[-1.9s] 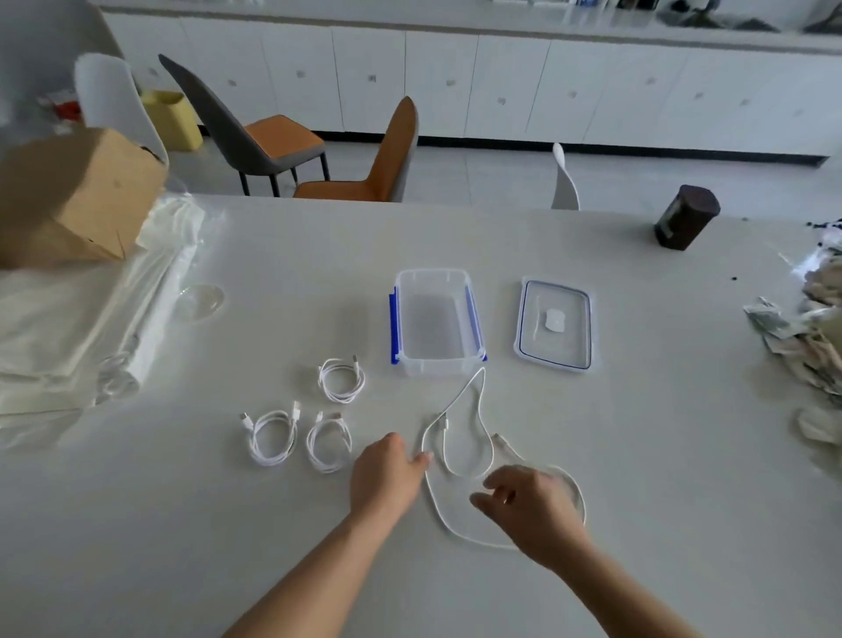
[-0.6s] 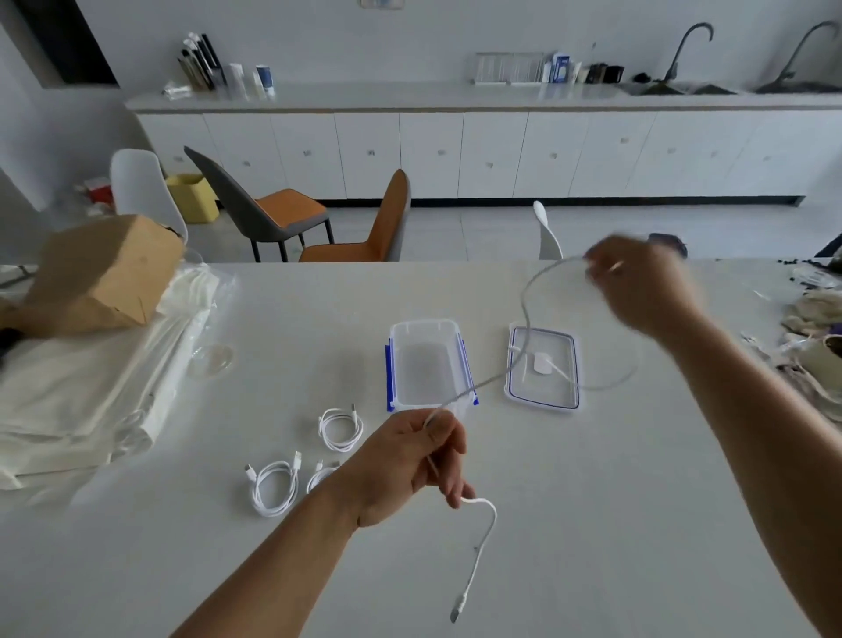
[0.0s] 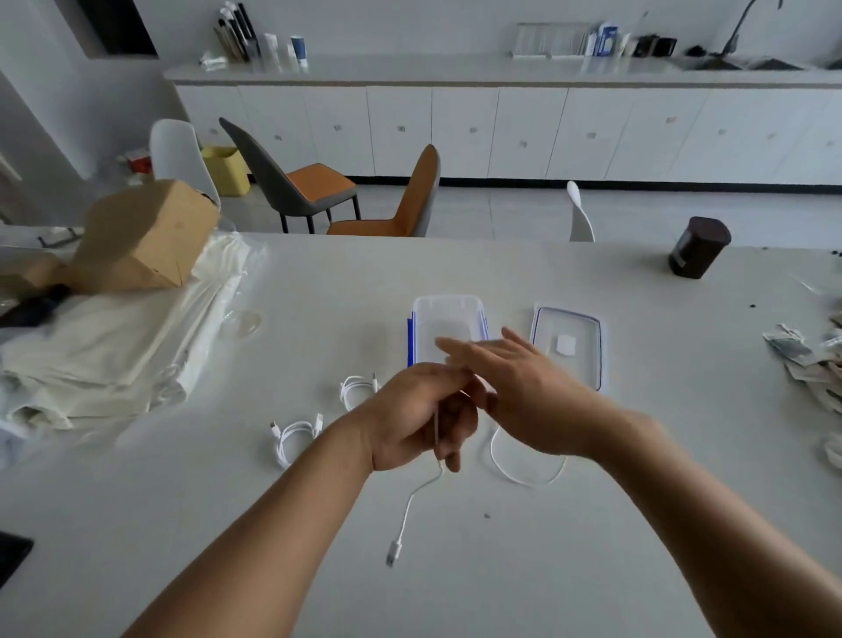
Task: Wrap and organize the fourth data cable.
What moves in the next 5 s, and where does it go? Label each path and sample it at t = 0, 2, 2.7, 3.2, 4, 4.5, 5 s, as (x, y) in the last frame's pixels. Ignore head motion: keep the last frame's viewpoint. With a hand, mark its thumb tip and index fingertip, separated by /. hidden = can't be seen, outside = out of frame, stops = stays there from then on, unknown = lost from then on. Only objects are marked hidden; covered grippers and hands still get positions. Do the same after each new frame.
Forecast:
white USB data cable: (441, 454) (465, 450) (472, 458) (434, 430) (471, 451) (443, 410) (456, 410)
left hand: (476, 369)/(482, 410) (473, 369)/(507, 360) (484, 468)/(564, 438) (427, 345)/(469, 340) (464, 344)/(562, 444) (389, 315)/(479, 352) (389, 294)/(541, 359)
right hand: (479, 390)/(435, 346) (455, 427)/(449, 432) (478, 375)/(488, 374) (467, 472)/(469, 474) (475, 369)/(496, 358) (465, 448)/(472, 445) (488, 433)/(486, 442)

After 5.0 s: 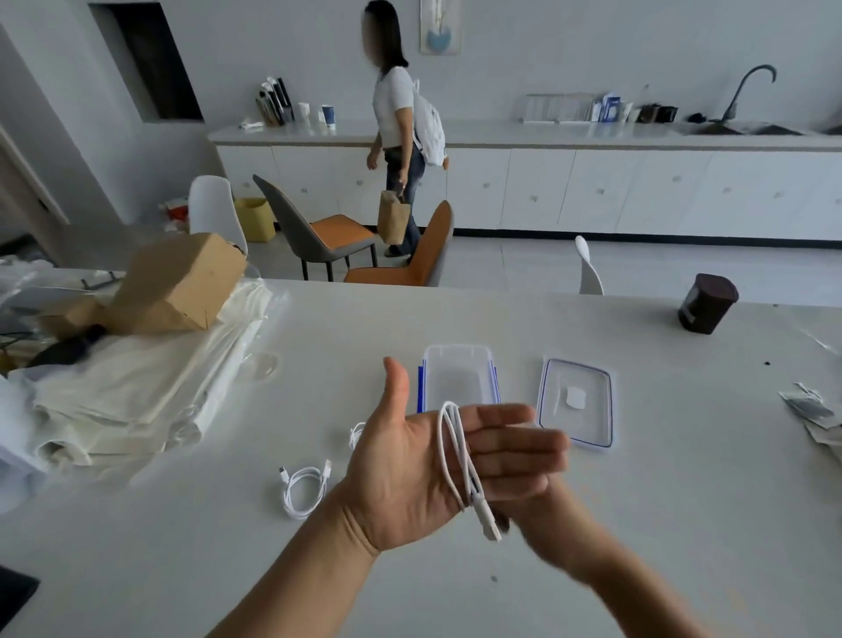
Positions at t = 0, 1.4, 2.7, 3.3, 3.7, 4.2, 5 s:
white USB data cable: (460, 463) (472, 518) (490, 470) (490, 474) (483, 474) (485, 455) (482, 466)
left hand: (399, 351)/(541, 416) (551, 465)/(543, 524) (474, 430)/(476, 452) (475, 438)/(476, 461) (469, 434)/(466, 462) (466, 446)/(474, 456) (459, 465)/(462, 445)
right hand: (493, 488)/(490, 497) (517, 460)/(505, 464) (486, 483)/(473, 476) (502, 483)/(489, 457) (491, 504)/(483, 468) (529, 442)/(516, 431) (528, 411)/(506, 404)

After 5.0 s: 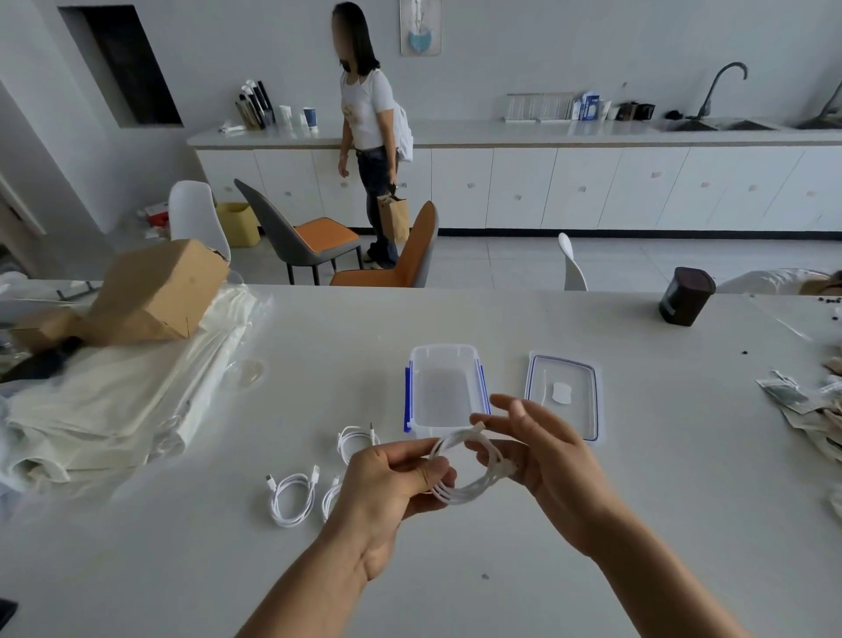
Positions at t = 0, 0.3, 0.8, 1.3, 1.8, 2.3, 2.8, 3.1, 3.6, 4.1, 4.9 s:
white USB data cable: (467, 466) (443, 453) (417, 508) (402, 520) (386, 546) (386, 555) (389, 538) (387, 523) (384, 514) (389, 513) (393, 523)
left hand: (444, 466)/(447, 445) (422, 462)/(425, 443) (396, 489)/(404, 498) (386, 522)/(386, 511) (373, 551)/(372, 544) (375, 557)/(372, 553) (371, 546)/(364, 529) (370, 529)/(365, 510) (363, 514)/(361, 498) (368, 504)/(372, 491) (377, 500)/(380, 510)
right hand: (511, 409)/(490, 403) (479, 468)/(459, 459) (441, 493)/(429, 498) (426, 508)/(416, 507) (407, 542)/(400, 537) (405, 550)/(397, 546) (408, 534)/(403, 524) (409, 502)/(401, 506) (423, 484)/(419, 495) (416, 506)/(400, 511) (402, 529)/(401, 499)

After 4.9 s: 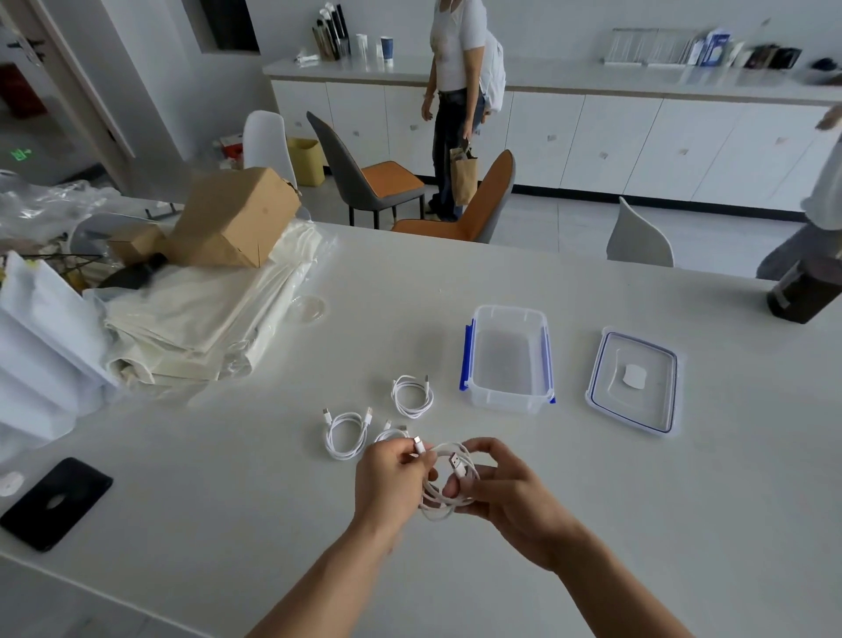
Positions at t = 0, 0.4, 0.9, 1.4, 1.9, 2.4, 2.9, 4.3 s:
white USB data cable: (447, 478) (445, 466) (454, 457) (429, 444) (447, 439) (459, 451) (455, 465) (456, 459)
left hand: (433, 453)/(435, 462) (428, 447)/(431, 447) (437, 440)/(442, 439) (411, 410)/(406, 422) (430, 427)/(431, 398) (441, 426)/(441, 411) (446, 440)/(458, 437) (464, 435)/(468, 437)
right hand: (458, 486)/(457, 456) (463, 443)/(457, 439) (486, 441)/(481, 442) (460, 433)/(457, 437) (476, 429)/(468, 428) (451, 449)/(447, 400) (472, 422)/(469, 430) (473, 445)/(472, 447)

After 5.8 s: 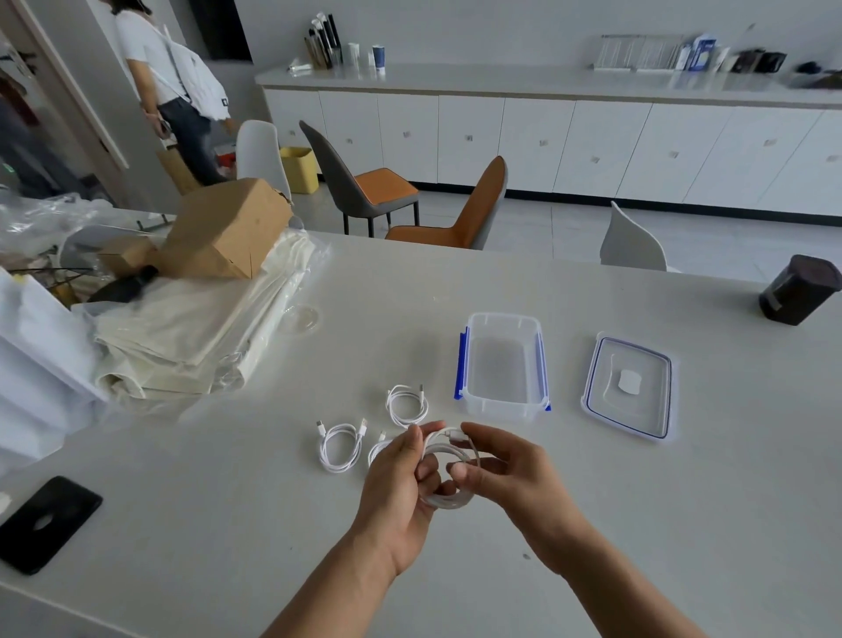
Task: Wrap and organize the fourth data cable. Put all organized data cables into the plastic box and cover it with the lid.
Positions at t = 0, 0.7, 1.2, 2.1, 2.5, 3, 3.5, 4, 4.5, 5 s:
white USB data cable: (449, 471) (461, 484) (470, 476) (469, 465) (468, 476) (479, 498) (486, 435) (502, 345) (498, 338) (495, 332)
left hand: (415, 427)/(446, 426) (446, 445)/(465, 465) (447, 440)/(466, 442) (438, 432)/(457, 423) (445, 461)/(459, 456) (465, 499)/(474, 488) (468, 433)/(473, 419) (484, 338)/(486, 333) (499, 334)/(489, 338) (498, 350)/(481, 341)
right hand: (453, 467)/(455, 432) (471, 479)/(467, 443) (469, 448)/(464, 435) (488, 461)/(481, 438) (484, 458)/(484, 446) (495, 504)/(490, 485) (500, 428)/(502, 424) (512, 331)/(513, 332) (514, 336)/(519, 334) (519, 339)/(515, 338)

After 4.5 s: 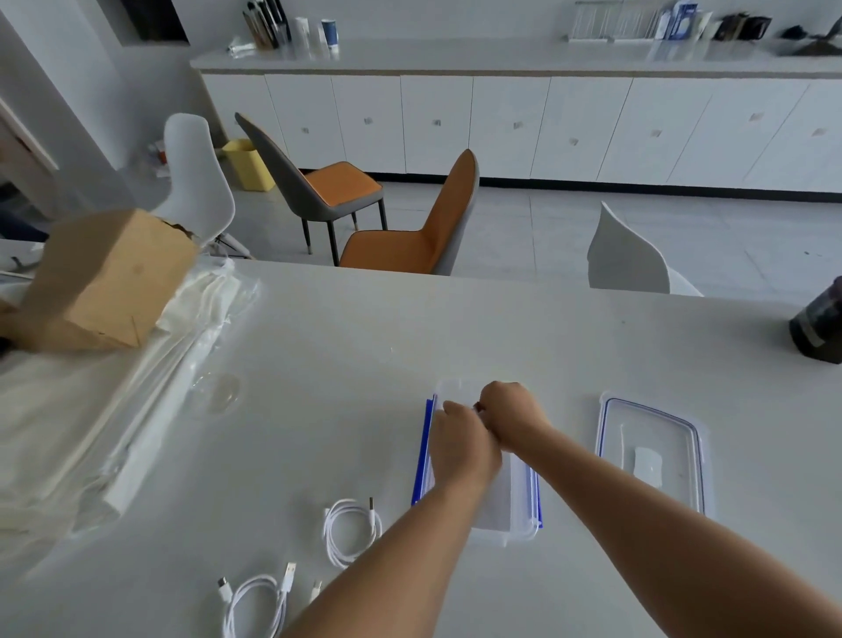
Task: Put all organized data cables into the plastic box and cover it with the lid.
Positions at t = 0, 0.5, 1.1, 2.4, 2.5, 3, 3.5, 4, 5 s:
coiled white data cable: (351, 531) (351, 531) (351, 531) (404, 454) (450, 426) (476, 423) (454, 427) (465, 421) (451, 474)
left hand: (473, 418)/(461, 419) (474, 435)/(451, 417) (379, 488)/(384, 449) (384, 447)/(382, 446) (425, 431)/(426, 417) (449, 436)/(457, 433) (466, 450)/(465, 450) (467, 440)/(469, 431) outside
right hand: (494, 414)/(500, 419) (501, 418)/(495, 424) (485, 450)/(469, 445) (422, 451)/(427, 469) (469, 430)/(472, 451) (488, 407)/(503, 415) (486, 417)/(480, 420) (487, 422)/(489, 431) (356, 630)/(373, 603)

